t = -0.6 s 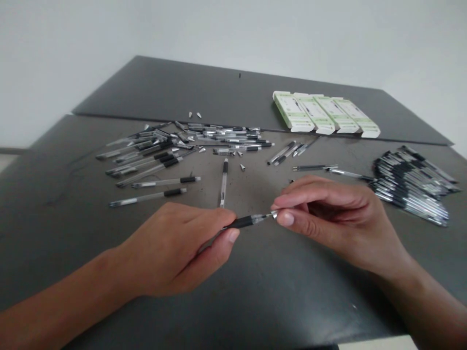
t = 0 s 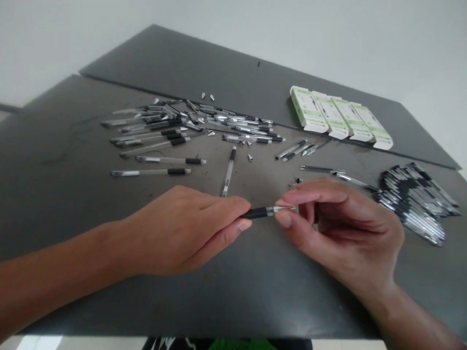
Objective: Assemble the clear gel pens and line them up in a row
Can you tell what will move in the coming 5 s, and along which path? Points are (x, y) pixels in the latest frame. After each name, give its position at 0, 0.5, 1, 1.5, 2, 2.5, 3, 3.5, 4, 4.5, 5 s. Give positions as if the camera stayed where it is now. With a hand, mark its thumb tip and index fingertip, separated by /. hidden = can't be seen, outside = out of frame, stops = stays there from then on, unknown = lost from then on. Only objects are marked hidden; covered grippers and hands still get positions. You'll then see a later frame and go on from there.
clear gel pen with black grip: (247, 215) (251, 219) (240, 207) (240, 204) (239, 206) (240, 206) (239, 210) (238, 211) (243, 210) stops
silver cone pen tip: (282, 209) (278, 200) (255, 181) (252, 176) (255, 178) (261, 178) (268, 186) (249, 194) (257, 192) (260, 196) (260, 196)
left hand: (242, 225)/(237, 225) (259, 230)/(242, 245) (252, 220)/(250, 234) (249, 221)/(252, 230) (250, 218)/(245, 233) (247, 214)/(241, 234) (240, 219)/(228, 242) (238, 220)/(233, 245) (248, 220)/(236, 241) stops
right hand: (274, 214)/(282, 202) (283, 206)/(264, 181) (249, 199)/(226, 188) (241, 198)/(230, 181) (247, 193)/(234, 175) (251, 188)/(235, 173) (259, 195)/(244, 179) (285, 182)/(290, 150) (315, 186)/(312, 182) (305, 181)/(300, 181) (307, 177)/(302, 178)

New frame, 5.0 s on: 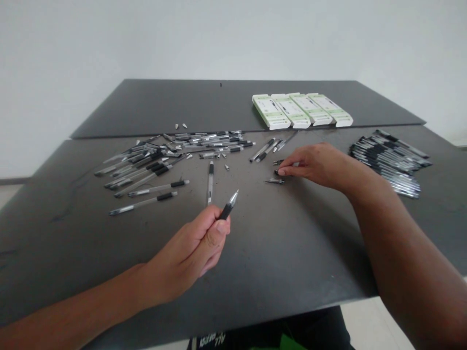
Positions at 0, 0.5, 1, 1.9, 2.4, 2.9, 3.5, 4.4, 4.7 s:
silver cone pen tip: (233, 198) (235, 199) (243, 202) hidden hidden hidden hidden hidden hidden
clear pen cap with black clip: (279, 174) (277, 169) (225, 181) (224, 182) (221, 192) (222, 195) (226, 195) (225, 190) (221, 192)
left hand: (226, 223)/(226, 242) (229, 223)/(226, 244) (231, 223)/(223, 247) (229, 220)/(224, 246) (228, 218)/(223, 243) (228, 222)/(222, 244) (228, 221)/(222, 243) (223, 213)/(222, 239) (224, 214)/(220, 238)
right hand: (280, 170)/(279, 172) (280, 170)/(278, 170) (234, 177)/(222, 166) (235, 179)/(227, 167) (234, 192)/(223, 179) (231, 198)/(218, 188) (234, 192)/(223, 184) (228, 208)/(214, 172) (225, 212)/(211, 180)

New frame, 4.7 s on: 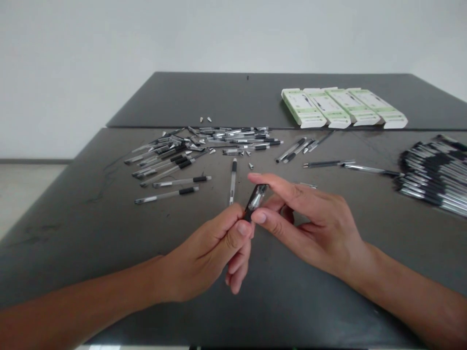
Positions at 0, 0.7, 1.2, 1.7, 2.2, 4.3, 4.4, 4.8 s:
clear gel pen with black grip: (247, 216) (320, 219) outside (445, 217) outside hidden hidden hidden
clear pen cap with black clip: (257, 196) (347, 168) (426, 215) (409, 206) hidden hidden hidden hidden
left hand: (255, 221)/(246, 246) (237, 215)/(257, 207) (237, 223)/(259, 219) (245, 241)/(264, 224) (259, 265)/(267, 238) (227, 197)/(218, 208) (208, 187)/(200, 194) (165, 200)/(168, 197)
right hand: (256, 219)/(243, 181) (339, 223)/(308, 208) outside/(448, 225) (448, 221)/(431, 213) (451, 215)/(440, 212) unknown

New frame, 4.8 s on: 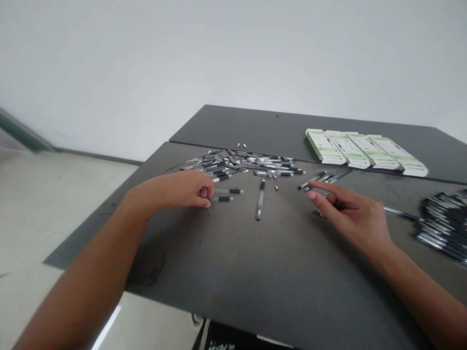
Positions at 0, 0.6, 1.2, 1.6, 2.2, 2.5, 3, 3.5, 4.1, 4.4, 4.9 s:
clear pen barrel with black grip: (214, 199) (214, 201) (215, 200) (233, 191) (254, 205) (265, 219) (265, 221) (266, 221) (251, 193) (240, 178) (240, 181)
black ink refill: hidden hidden hidden (272, 164) (354, 196) (350, 216) (340, 219) (306, 220) (267, 181) (256, 160) (261, 167)
left hand: (207, 202)/(208, 201) (203, 202)/(204, 206) (202, 202)/(201, 204) (225, 194)/(225, 198) (248, 204)/(252, 208) (254, 215)/(261, 218) (254, 218)/(262, 219) (257, 219)/(264, 220) (244, 192)/(245, 196) (233, 178)/(234, 181) (234, 181)/(237, 185)
right hand: (312, 196)/(311, 184) (241, 169)/(237, 170) (237, 165)/(240, 168) (287, 181)/(283, 169) (350, 211)/(346, 189) (421, 204)/(384, 217) (408, 209)/(374, 228) (314, 253)/(307, 218) (340, 210)/(339, 208) (305, 205)/(299, 195) (277, 186)/(274, 190)

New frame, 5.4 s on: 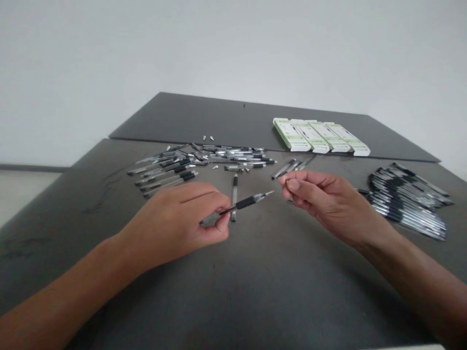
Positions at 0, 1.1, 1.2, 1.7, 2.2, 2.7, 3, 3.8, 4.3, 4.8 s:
clear pen barrel with black grip: (231, 209) (249, 231) (249, 231) (257, 239) (267, 250) (268, 253) (271, 260) (271, 262) (270, 259) (271, 264)
black ink refill: (263, 195) (275, 216) (275, 215) hidden hidden hidden hidden hidden hidden hidden
silver cone pen tip: hidden (285, 206) (284, 207) (278, 212) (277, 218) (270, 214) (283, 220) (281, 220) (276, 219) (286, 227)
left hand: (219, 208)/(226, 213) (237, 230)/(243, 237) (237, 230)/(242, 238) (245, 243)/(250, 247) (255, 261)/(258, 265) (264, 265)/(262, 274) (265, 275)/(263, 281) (271, 276)/(265, 286) (267, 277)/(262, 286) (266, 279)/(267, 286)
right hand: (285, 181)/(277, 189) (286, 205)/(282, 201) (285, 206)/(281, 203) (278, 213)/(276, 212) (285, 222)/(265, 207) (277, 220)/(256, 205) (280, 239)/(278, 222) (282, 222)/(261, 222) (293, 214)/(259, 218) (273, 239)/(270, 238)

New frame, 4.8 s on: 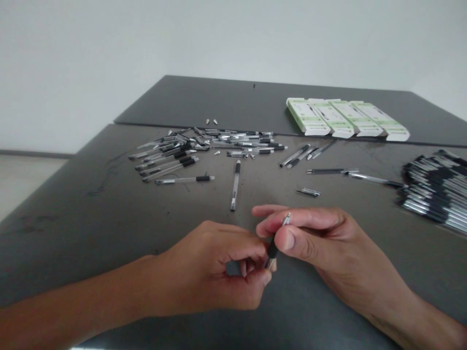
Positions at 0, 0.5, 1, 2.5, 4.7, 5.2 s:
clear pen barrel with black grip: (270, 261) (270, 258) (265, 254) (256, 239) stops
silver cone pen tip: (287, 221) (282, 214) (281, 208) (294, 224) hidden hidden
clear pen cap with black clip: (309, 193) (309, 193) (309, 193) (299, 199) (290, 238) (303, 229)
left hand: (263, 277)/(263, 284) (271, 278)/(265, 290) (267, 266)/(266, 277) (261, 251)/(254, 263) (259, 253)/(251, 270) (259, 248)/(243, 277)
right hand: (270, 234)/(266, 233) (277, 221)/(259, 216) (279, 211)/(257, 214) (304, 208)/(300, 199) (298, 255)/(291, 239) (291, 290)/(271, 225)

